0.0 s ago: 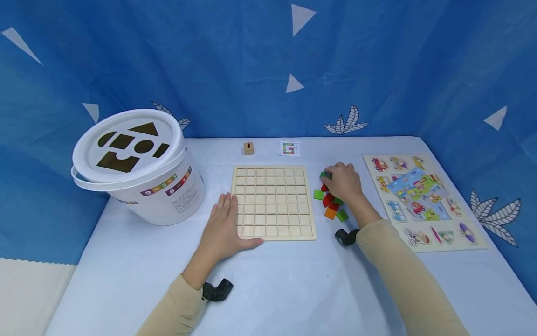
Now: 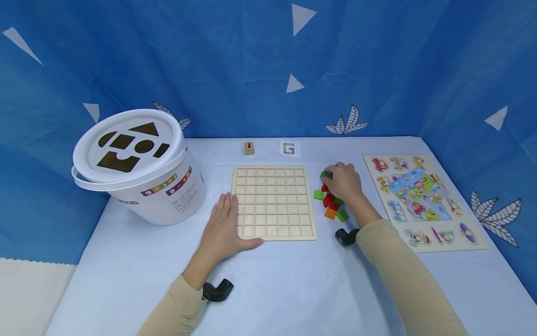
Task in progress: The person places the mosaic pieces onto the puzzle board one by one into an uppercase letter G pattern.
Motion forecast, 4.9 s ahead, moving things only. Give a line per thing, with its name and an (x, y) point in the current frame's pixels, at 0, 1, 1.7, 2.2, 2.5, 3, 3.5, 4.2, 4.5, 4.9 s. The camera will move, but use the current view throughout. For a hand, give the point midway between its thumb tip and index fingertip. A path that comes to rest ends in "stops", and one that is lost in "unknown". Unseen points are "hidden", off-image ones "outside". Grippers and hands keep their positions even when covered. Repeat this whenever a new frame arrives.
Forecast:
dark green quarter-circle tile: (324, 175) (321, 172) (295, 171) (281, 178) stops
right hand: (324, 176) (321, 173) (294, 171) (279, 177) (278, 178) (279, 181) (295, 177) (345, 181) stops

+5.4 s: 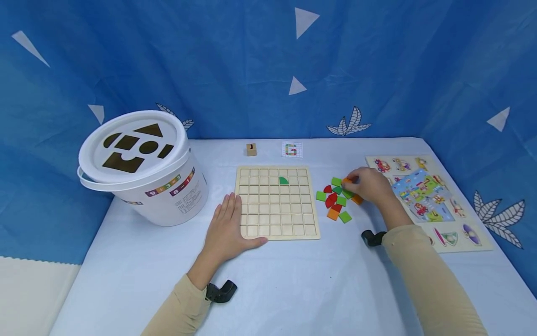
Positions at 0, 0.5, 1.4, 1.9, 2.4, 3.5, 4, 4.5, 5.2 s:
orange square tile: (347, 181) (321, 173) (273, 180) stops
light green square tile: (336, 181) (336, 181) (336, 181) (336, 181) hidden (336, 182) (312, 174) (275, 175) (265, 179)
right hand: (347, 184) (320, 176) (271, 184) (271, 183) (294, 176) (338, 182) (312, 174) (274, 176) (263, 179)

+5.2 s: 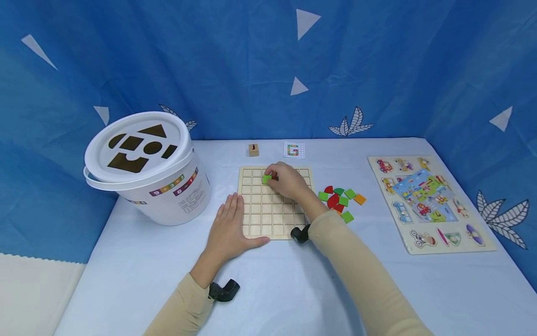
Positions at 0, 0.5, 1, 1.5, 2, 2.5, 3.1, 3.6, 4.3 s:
dark green quarter-circle tile: (339, 191) (339, 191) (339, 191) (339, 191) (339, 190) (340, 190) (336, 184) (303, 178) (267, 179)
right hand: (265, 179) (264, 180) (265, 181) (290, 176) (331, 185) (340, 192) (334, 185) (302, 178) (263, 180)

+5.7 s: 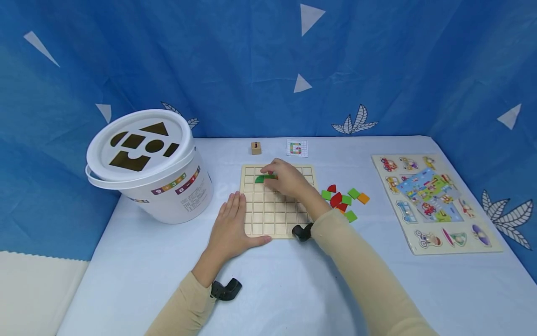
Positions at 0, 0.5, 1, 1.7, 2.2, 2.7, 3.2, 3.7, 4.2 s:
light green square tile: hidden hidden (326, 194) (325, 189) (296, 182) (269, 184) (259, 187) stops
right hand: (262, 177) (305, 178) (325, 195) (324, 191) (294, 183) (267, 184) (256, 186) (256, 188) (264, 188)

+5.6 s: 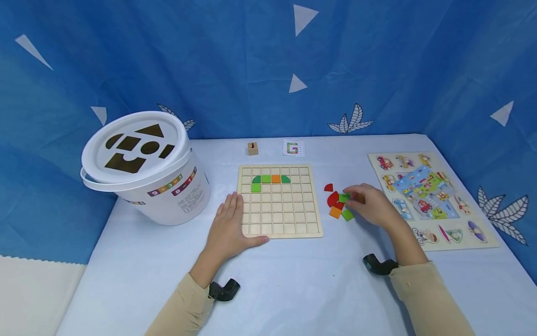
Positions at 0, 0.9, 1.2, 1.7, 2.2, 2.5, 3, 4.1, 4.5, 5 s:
orange square tile: (336, 213) (337, 213) (336, 211) (305, 196) (269, 193) (259, 194) (255, 196) stops
right hand: (345, 200) (337, 217) (337, 214) (304, 197) (267, 194) (257, 196) (253, 198) (327, 192) (352, 194) (353, 193)

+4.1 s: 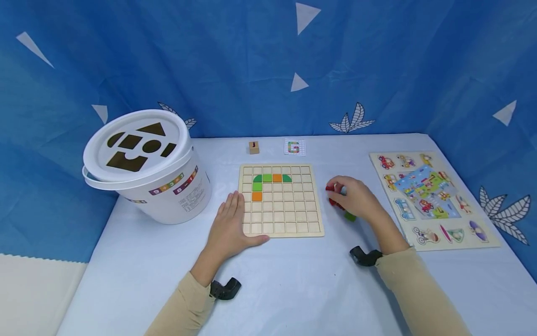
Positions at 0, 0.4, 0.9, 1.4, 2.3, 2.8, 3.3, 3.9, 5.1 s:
light green square tile: (352, 191) (352, 191) (350, 191) (331, 182) (264, 199) (255, 205) stops
right hand: (328, 192) (353, 193) (354, 192) (333, 181) (263, 200) (255, 206) (258, 210) (314, 189) (330, 186)

